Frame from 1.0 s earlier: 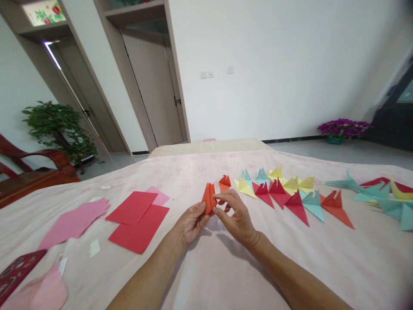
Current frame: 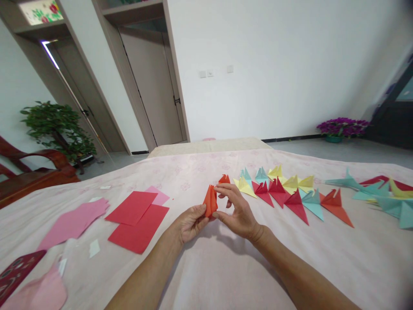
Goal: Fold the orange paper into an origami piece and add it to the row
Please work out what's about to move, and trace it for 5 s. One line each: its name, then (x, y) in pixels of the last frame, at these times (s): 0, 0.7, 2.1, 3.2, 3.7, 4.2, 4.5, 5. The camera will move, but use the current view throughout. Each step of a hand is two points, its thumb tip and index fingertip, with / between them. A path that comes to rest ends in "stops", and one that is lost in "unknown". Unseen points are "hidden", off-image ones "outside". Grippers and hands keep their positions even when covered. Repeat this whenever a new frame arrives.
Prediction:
orange origami paper: (210, 201) (212, 204) (214, 204) (209, 196) (212, 196) (213, 196) (211, 195) (207, 193)
left hand: (207, 206)/(211, 206) (209, 207)/(212, 209) (209, 206)/(211, 207) (205, 200)/(207, 196) (210, 202)/(212, 200) stops
right hand: (214, 213)/(214, 190) (215, 210)/(218, 196) (230, 205)/(222, 201) (216, 205)/(215, 203) (219, 196)/(219, 200) (219, 195)/(224, 198) (221, 197)/(218, 197) (214, 207)/(214, 194)

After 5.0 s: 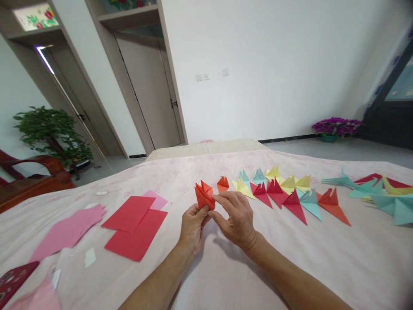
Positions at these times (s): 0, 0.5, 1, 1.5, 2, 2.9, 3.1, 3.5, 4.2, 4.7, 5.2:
orange origami paper: (205, 196) (204, 199) (203, 203) (205, 205) (203, 210) (205, 213) (205, 212) (205, 211) (207, 206) (208, 204) (209, 201)
left hand: (210, 205)/(209, 204) (213, 208)/(211, 205) (216, 210)/(214, 208) (201, 201)/(202, 193) (199, 197)/(200, 197) (202, 201)/(204, 199) (204, 201)/(203, 202) (200, 196)/(203, 195) (208, 207)/(209, 203) (206, 204)/(199, 197) (202, 201)/(199, 193)
right hand: (212, 211)/(212, 197) (213, 210)/(211, 202) (214, 210)/(210, 208) (215, 205)/(211, 205) (212, 211)/(210, 210) (212, 213)/(211, 218) (211, 212)/(209, 216) (212, 209)/(212, 215) (214, 206)/(212, 209) stops

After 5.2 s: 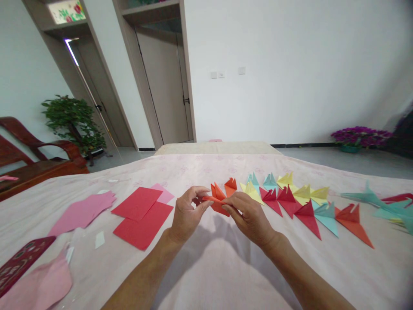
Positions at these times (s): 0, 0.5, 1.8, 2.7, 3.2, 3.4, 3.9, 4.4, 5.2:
left hand: (212, 200)/(209, 192) (214, 204)/(219, 200) (214, 194)/(215, 188) (214, 194)/(212, 189) (227, 207)/(228, 190) (223, 203)/(229, 198) (220, 205)/(220, 196) (223, 207)/(223, 199) (224, 207)/(224, 204)

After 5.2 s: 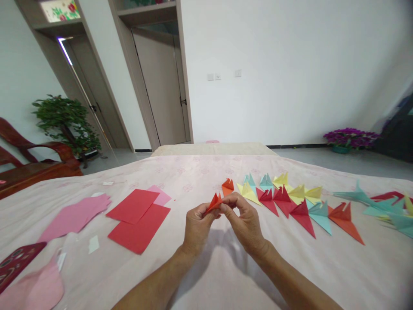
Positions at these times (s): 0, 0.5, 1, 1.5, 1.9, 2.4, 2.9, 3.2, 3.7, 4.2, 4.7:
orange origami paper: (214, 203) (219, 210) (220, 215) (217, 209) (219, 207) (196, 203) (201, 209) (201, 209) (213, 218) (218, 203) (215, 208)
left hand: (221, 208)/(221, 205) (221, 210)/(225, 213) (225, 215)/(226, 220) (221, 207)/(222, 214) (219, 208)/(216, 215) (214, 208)/(216, 209) (177, 192)/(181, 190) (187, 198)/(188, 196) (199, 211)/(204, 202) (208, 210)/(203, 203) (214, 216)/(213, 213)
right hand: (222, 204)/(221, 205) (223, 203)/(218, 203) (225, 204)/(221, 207) (219, 204)/(217, 202) (227, 195)/(223, 199) (221, 203)/(219, 201) unknown

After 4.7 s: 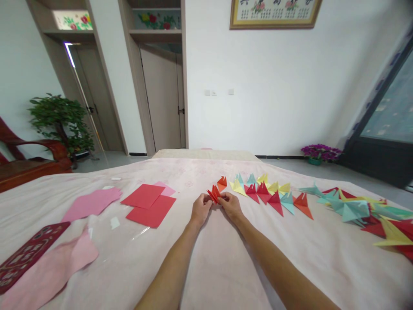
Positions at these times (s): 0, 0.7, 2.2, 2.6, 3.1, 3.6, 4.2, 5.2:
left hand: (213, 201)/(212, 199) (215, 197)/(213, 196) (218, 194)/(216, 192) (215, 192)/(215, 190) (219, 194)/(219, 190) (220, 198)/(220, 198) (222, 199)/(223, 194) (217, 192)/(216, 194)
right hand: (218, 198)/(218, 199) (217, 197)/(215, 195) (221, 195)/(218, 193) (223, 193)/(220, 193) (225, 193)/(225, 194) (226, 196)/(224, 197) (225, 198)/(223, 198) (224, 193)/(224, 191)

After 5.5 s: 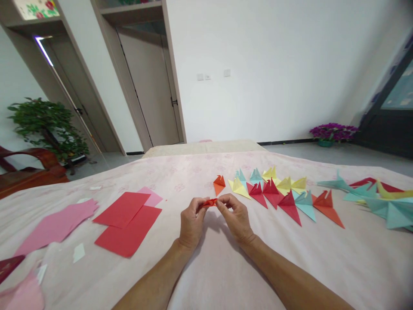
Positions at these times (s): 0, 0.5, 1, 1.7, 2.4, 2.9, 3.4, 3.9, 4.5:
orange origami paper: (210, 202) (207, 205) (212, 207) (215, 208) (215, 207) (212, 209) (213, 216) (215, 219) (214, 211)
left hand: (207, 204)/(208, 201) (206, 208)/(209, 203) (212, 210)/(213, 199) (214, 210)/(215, 204) (212, 210)/(217, 203) (215, 208)/(214, 211) (214, 207)/(212, 215) (217, 209)/(216, 215) (218, 211)/(214, 219)
right hand: (218, 201)/(217, 204) (214, 205)/(214, 203) (218, 203)/(217, 203) (218, 203)/(217, 207) (218, 203)/(218, 206) (218, 202)/(218, 207) (215, 204)/(214, 203) (211, 207)/(212, 206) (218, 198)/(217, 201)

